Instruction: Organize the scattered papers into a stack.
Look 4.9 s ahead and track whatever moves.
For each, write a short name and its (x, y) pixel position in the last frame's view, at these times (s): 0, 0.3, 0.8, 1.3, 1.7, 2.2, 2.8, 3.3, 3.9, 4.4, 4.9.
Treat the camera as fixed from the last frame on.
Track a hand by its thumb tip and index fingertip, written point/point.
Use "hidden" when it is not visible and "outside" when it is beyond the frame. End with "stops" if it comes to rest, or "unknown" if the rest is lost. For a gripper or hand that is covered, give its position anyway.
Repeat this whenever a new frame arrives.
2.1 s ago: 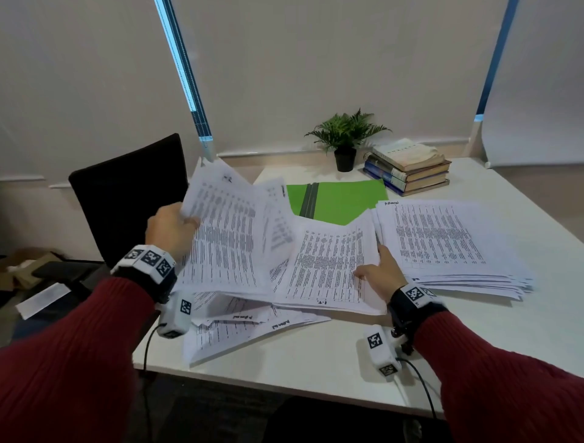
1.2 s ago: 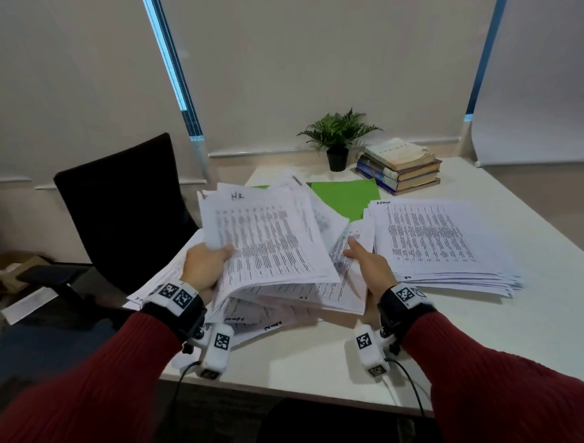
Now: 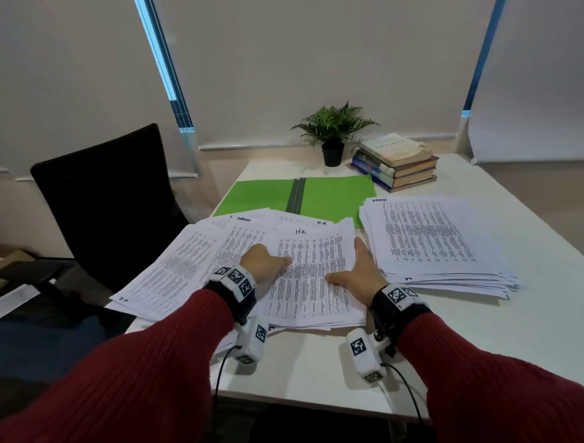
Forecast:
bunch of printed sheets marked HR: (308, 274) (309, 272) (377, 226) (419, 241) stops
printed sheet marked Admin: (239, 243) (242, 253) (258, 261) (262, 248) (288, 248) (295, 267) (293, 269) (294, 265) (310, 270) (311, 292) hidden
sheaf of printed pages marked H.R.: (173, 269) (173, 269) (173, 269) (173, 269) (173, 269) (195, 274) (207, 270) (208, 231) (237, 182) (284, 253) (287, 264)
printed sheet with handwritten label: hidden hidden hidden hidden hidden hidden hidden (211, 303) (211, 303) (211, 303) (216, 277)
left hand: (288, 258)/(269, 258) (252, 260)/(220, 263) (238, 272)/(215, 266) (237, 255)/(229, 255) (259, 253)/(259, 247) (184, 270)/(145, 270) (186, 255)/(170, 267) (174, 228)/(172, 239) (200, 194)/(207, 206) (255, 256)/(251, 261) (227, 274)/(179, 273)
right hand: (324, 274)/(357, 239) (326, 276)/(351, 239) (406, 235)/(406, 211) (447, 242)/(469, 213) (315, 255)/(320, 251) (324, 266)/(330, 255) (324, 266)/(330, 255) (321, 266)/(331, 247) (330, 268)/(330, 245) (334, 225)/(328, 236) (325, 272)/(335, 240)

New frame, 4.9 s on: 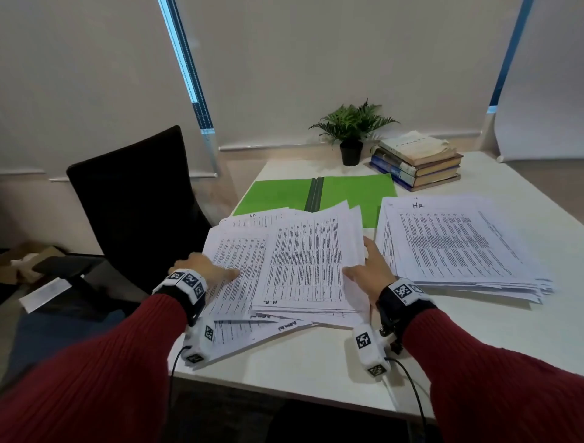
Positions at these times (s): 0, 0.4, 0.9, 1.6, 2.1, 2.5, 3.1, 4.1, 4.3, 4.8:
sheaf of printed pages marked H.R.: (308, 262) (350, 234) (437, 237) (434, 238) (434, 238) (434, 238) (434, 238) hidden hidden hidden
printed sheet with handwritten label: (237, 274) (248, 276) (251, 275) (275, 275) (322, 267) (320, 267) (317, 268) hidden hidden hidden
printed sheet marked IT: hidden hidden hidden hidden (258, 275) (261, 256) (271, 213) (425, 233) (430, 233) (443, 232)
bunch of printed sheets marked Admin: (245, 333) (245, 333) (245, 333) (245, 333) (245, 333) (245, 333) (245, 333) (270, 287) (274, 283) (301, 272)
bunch of printed sheets marked IT: (255, 220) (255, 220) (255, 220) (255, 220) (255, 220) (255, 220) (255, 220) (255, 220) (255, 220) (261, 233)
left hand: (249, 271)/(202, 270) (245, 281)/(212, 277) (244, 281)/(212, 277) (252, 275)/(240, 278) (235, 266)/(205, 274) (256, 254)/(243, 253) (260, 214)/(258, 215) (263, 258)/(254, 241) (259, 243)/(254, 235) (280, 215)/(275, 207)
right hand: (345, 271)/(355, 239) (390, 247)/(397, 216) (488, 246)/(494, 220) (306, 265)/(326, 260) (345, 262)/(350, 253) (345, 264)/(352, 249) (358, 247)/(360, 244) (470, 235)/(473, 219) (471, 226)/(490, 203) (327, 269)/(342, 244)

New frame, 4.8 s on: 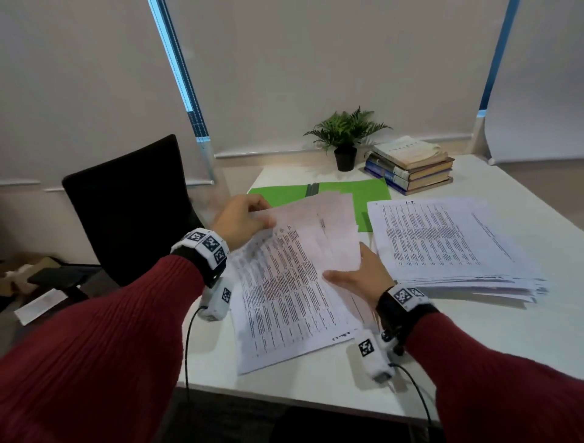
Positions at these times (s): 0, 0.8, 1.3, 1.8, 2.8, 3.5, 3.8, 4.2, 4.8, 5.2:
bunch of printed sheets marked Admin: (297, 279) (356, 242) (429, 237) (436, 239) (436, 239) (436, 239) (436, 239) (436, 239) hidden hidden
bunch of printed sheets marked IT: (263, 239) (266, 258) (264, 260) (257, 237) (235, 230) (288, 269) (302, 274) (307, 277) (398, 224) (424, 243)
printed sheet marked H.R.: (330, 242) (330, 242) (330, 242) (334, 251) (299, 273) (338, 285) hidden hidden hidden hidden
left hand: (276, 222)/(271, 214) (268, 243)/(244, 240) (253, 269)/(225, 266) (230, 240)/(224, 239) (209, 246)/(211, 244) (268, 271)/(249, 262) (286, 265)/(264, 271) (298, 280)/(265, 277) (379, 237)/(371, 226) (406, 242)/(373, 253)
right hand: (323, 274)/(338, 250) (376, 247)/(379, 223) (464, 244)/(465, 219) (391, 240)/(397, 236) (314, 273)/(345, 258) (336, 250)/(350, 258) (328, 264)/(341, 266) (336, 277)/(338, 259) (441, 229)/(454, 216) (463, 243)/(488, 253)

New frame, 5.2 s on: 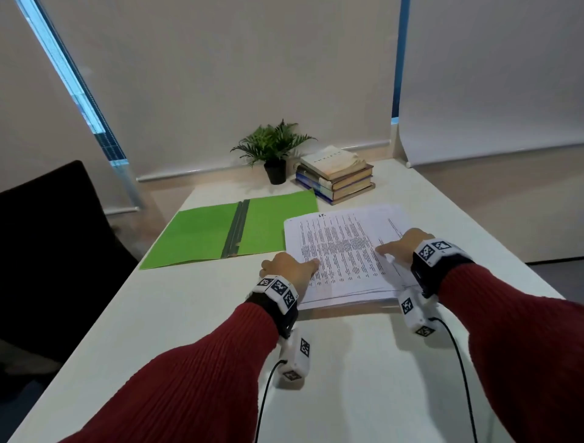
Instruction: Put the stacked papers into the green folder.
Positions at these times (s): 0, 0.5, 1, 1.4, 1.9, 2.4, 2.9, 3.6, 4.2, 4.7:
thick stack of printed papers: (351, 258) (342, 274) (313, 260) (217, 198) (202, 229) (208, 235) (196, 211) (208, 252) (227, 257) (229, 257)
left hand: (322, 258)/(295, 273) (321, 274)/(298, 281) (291, 283)/(289, 262) (213, 231)/(185, 206) (199, 222)/(161, 201) (201, 241)/(187, 223) (179, 230)/(173, 218) (177, 259)/(175, 237) (205, 262)/(196, 252) (203, 261)/(195, 248)
right hand: (375, 252)/(399, 260) (366, 272)/(388, 273) (344, 276)/(354, 240) (264, 224)/(290, 185) (243, 213)/(276, 178) (244, 233)/(267, 205) (280, 250)/(293, 233) (274, 244)/(278, 225) (277, 260)/(284, 245) (281, 264)/(289, 247)

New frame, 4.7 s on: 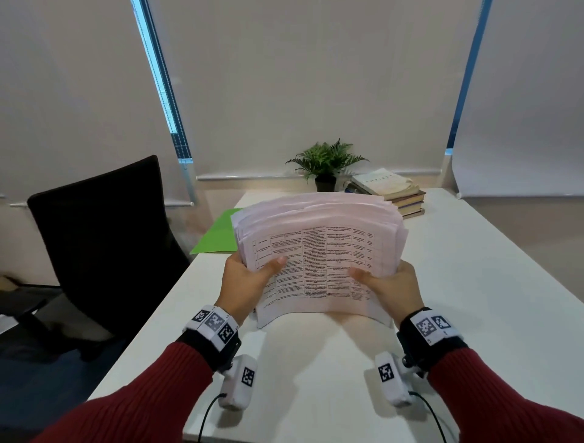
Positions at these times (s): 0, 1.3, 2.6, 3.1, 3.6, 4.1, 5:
thick stack of printed papers: (319, 257) (327, 237) (325, 247) (325, 247) (323, 248) (309, 210) (320, 249)
left hand: (283, 258)/(275, 245) (278, 258)/(283, 239) (310, 197)/(287, 151) (305, 212)/(277, 155) (296, 232)/(291, 210) (274, 215)/(270, 199) (284, 262)/(275, 250)
right hand: (351, 271)/(359, 257) (354, 245)/(356, 224) (335, 247)/(353, 225) (337, 255)/(346, 238) (342, 261)/(351, 244) (372, 250)/(375, 241) (355, 254)/(362, 243)

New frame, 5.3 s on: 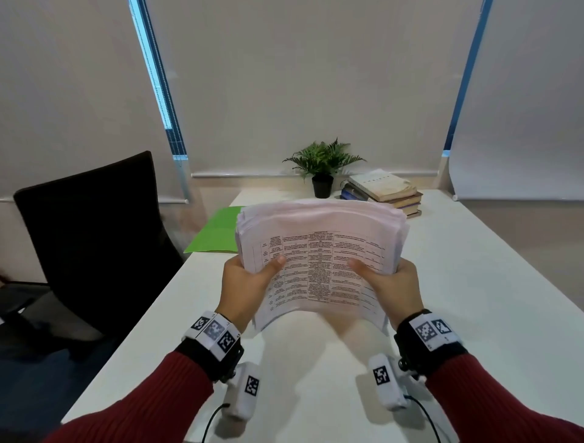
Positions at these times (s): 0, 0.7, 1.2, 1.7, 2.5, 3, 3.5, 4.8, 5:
green folder: (217, 232) (217, 232) (217, 232) (217, 232) (217, 232) (283, 221) (281, 240) (256, 303) (259, 302)
thick stack of printed papers: (321, 258) (320, 260) (319, 261) (318, 264) (337, 234) (378, 211) (375, 222) (324, 293) (322, 293)
left hand: (283, 260)/(276, 254) (260, 203)/(261, 213) (258, 208)/(256, 222) (276, 223)/(262, 217) (323, 195)/(322, 191) (301, 249)/(293, 232) (307, 270)/(292, 271) (184, 330)/(126, 310) (172, 321)/(140, 321)
right hand: (353, 263)/(358, 255) (374, 207)/(376, 205) (373, 207)/(373, 205) (373, 211)/(376, 214) (343, 222)/(348, 198) (396, 212)/(409, 197) (393, 221)/(408, 205) (354, 301)/(353, 276) (352, 300)/(352, 275)

